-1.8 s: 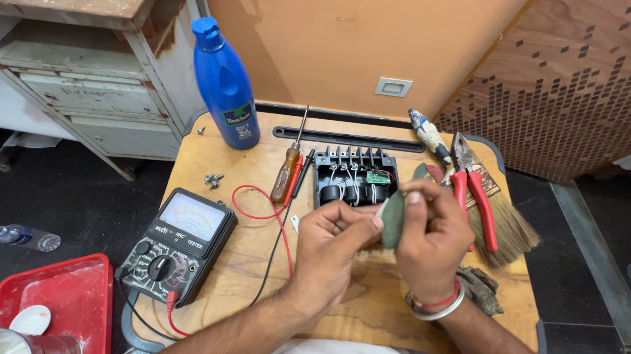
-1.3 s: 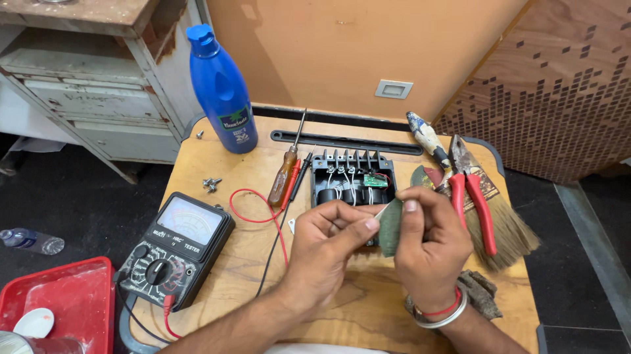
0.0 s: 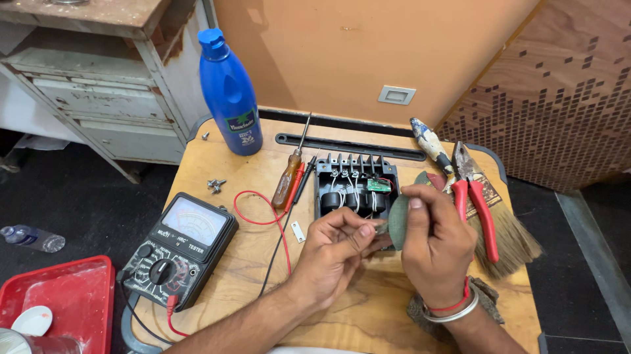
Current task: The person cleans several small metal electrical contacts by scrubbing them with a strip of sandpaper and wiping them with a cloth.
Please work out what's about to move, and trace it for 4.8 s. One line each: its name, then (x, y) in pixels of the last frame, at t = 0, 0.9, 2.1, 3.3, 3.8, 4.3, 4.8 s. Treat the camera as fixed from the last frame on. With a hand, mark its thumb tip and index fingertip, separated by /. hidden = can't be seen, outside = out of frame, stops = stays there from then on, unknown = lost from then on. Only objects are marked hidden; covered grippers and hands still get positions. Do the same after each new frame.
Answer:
small flat metal contact: (381, 228) (381, 231) (376, 231) (367, 227) (372, 230) (371, 227) (365, 224)
green sandpaper piece: (397, 222) (398, 225) (391, 227) (379, 238) (389, 227) (386, 228) (374, 235)
right hand: (411, 204)/(402, 193) (412, 208)/(403, 199) (407, 209)/(397, 200) (403, 211)/(394, 202) (404, 210)/(395, 201) (400, 212)/(390, 202) (394, 213)/(385, 205)

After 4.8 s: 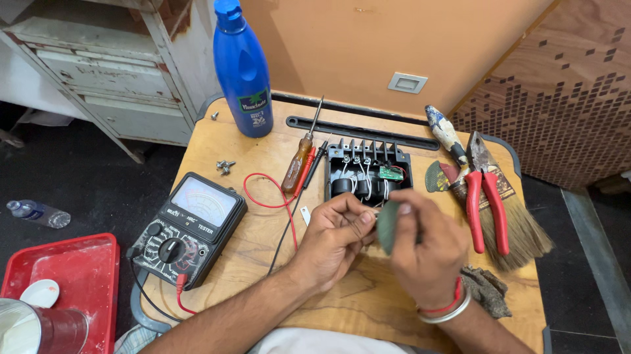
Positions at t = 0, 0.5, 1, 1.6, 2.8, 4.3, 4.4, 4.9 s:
right hand: (408, 204)/(399, 195) (406, 205)/(397, 196) (410, 204)/(403, 195) (413, 203)/(404, 194) (420, 203)/(414, 195) (403, 218)/(397, 197) (402, 219)/(396, 198) (406, 206)/(400, 193)

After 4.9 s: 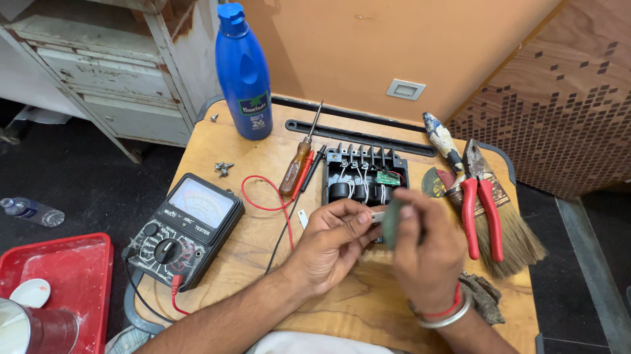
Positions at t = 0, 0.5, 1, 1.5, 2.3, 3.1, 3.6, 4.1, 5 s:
small flat metal contact: (378, 216) (368, 216) (373, 221) (381, 220) (380, 220) (376, 217) (375, 215) (370, 218) (368, 225)
green sandpaper piece: (390, 223) (376, 234) (384, 228) (395, 220) (392, 221) (391, 220) (386, 223) (378, 232) (378, 229)
right hand: (403, 208)/(398, 195) (398, 210)/(393, 197) (403, 211)/(400, 199) (413, 204)/(410, 192) (407, 205)/(406, 193) (412, 206)/(413, 196) (403, 209)/(404, 199) (403, 211)/(398, 199) (402, 208)/(397, 197)

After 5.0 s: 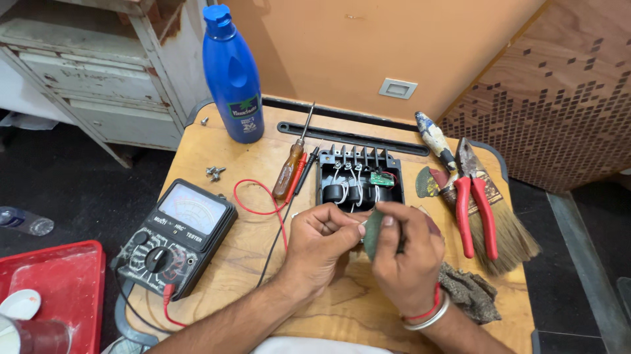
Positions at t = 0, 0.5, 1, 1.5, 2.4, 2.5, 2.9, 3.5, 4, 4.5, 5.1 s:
small flat metal contact: (362, 229) (364, 225) (370, 223) (369, 226) (374, 234) (377, 232) (374, 225) (371, 229) (367, 222) (367, 220) (370, 227)
green sandpaper piece: (372, 233) (377, 226) (387, 220) (382, 225) (394, 227) (399, 222) (396, 232) (387, 241) (373, 250) (375, 243) (387, 230)
left hand: (361, 227)/(357, 228) (358, 227)/(354, 227) (358, 229)/(353, 232) (360, 230)/(357, 235) (367, 244)/(359, 239) (369, 244)/(359, 239) (368, 237)/(357, 232) (365, 231)/(368, 220) (352, 227)/(363, 223) stops
right hand: (395, 211)/(390, 201) (397, 208)/(394, 198) (403, 207)/(399, 196) (397, 210)/(392, 200) (420, 205)/(412, 197) (425, 205)/(418, 197) (410, 219)/(404, 201) (400, 221)/(392, 209) (396, 224)/(387, 214) (396, 216)/(386, 209) (401, 213)/(391, 207)

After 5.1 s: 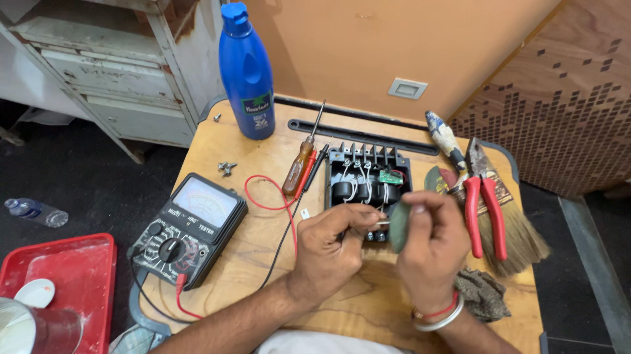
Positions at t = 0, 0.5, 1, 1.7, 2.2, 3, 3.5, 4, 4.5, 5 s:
green sandpaper piece: (398, 226) (397, 229) (388, 241) (386, 244) (394, 232) (396, 229) (397, 233) (395, 235) (399, 235) (437, 211)
right hand: (413, 209)/(403, 203) (413, 215)/(403, 208) (410, 221)/(398, 216) (411, 217)/(399, 211) (415, 215)/(402, 209) (416, 210)/(402, 202) (415, 215)/(400, 207) (419, 214)/(404, 208) (418, 220)/(401, 211) (453, 198)/(442, 190)

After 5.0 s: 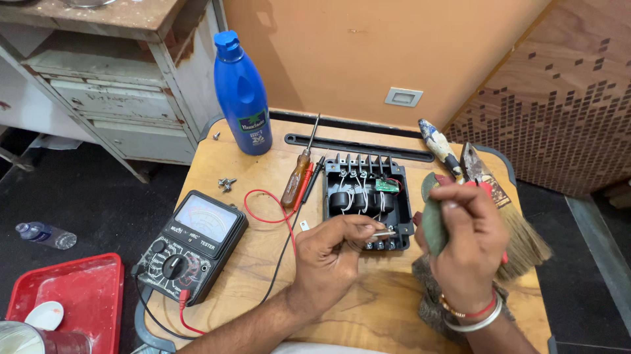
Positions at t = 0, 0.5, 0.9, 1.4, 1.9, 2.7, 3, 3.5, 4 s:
small flat metal contact: (384, 233) (375, 232) (379, 234) (378, 234) (378, 237) (390, 240) (389, 233) (384, 219) (385, 221)
green sandpaper piece: (433, 218) (388, 248) (396, 238) (391, 242) (388, 242) (473, 209) (459, 252) (433, 258) (432, 227)
dirty grey cloth: (436, 300) (436, 300) (436, 300) (436, 300) (436, 300) (436, 300) (436, 300) (443, 306) (464, 305)
left hand: (364, 233)/(370, 234) (363, 229)/(367, 232) (362, 233)/(367, 233) (365, 234)/(369, 235) (367, 235)/(373, 236) (368, 239)/(375, 240) (373, 234)/(376, 233) (374, 228)/(377, 221) (363, 220)/(376, 218)
right hand: (448, 204)/(436, 197) (411, 224)/(398, 216) (410, 224)/(396, 215) (412, 227)/(397, 216) (412, 228)/(395, 215) (496, 189)/(491, 173) (463, 236)/(454, 218) (439, 305)/(447, 270) (473, 290)/(486, 257)

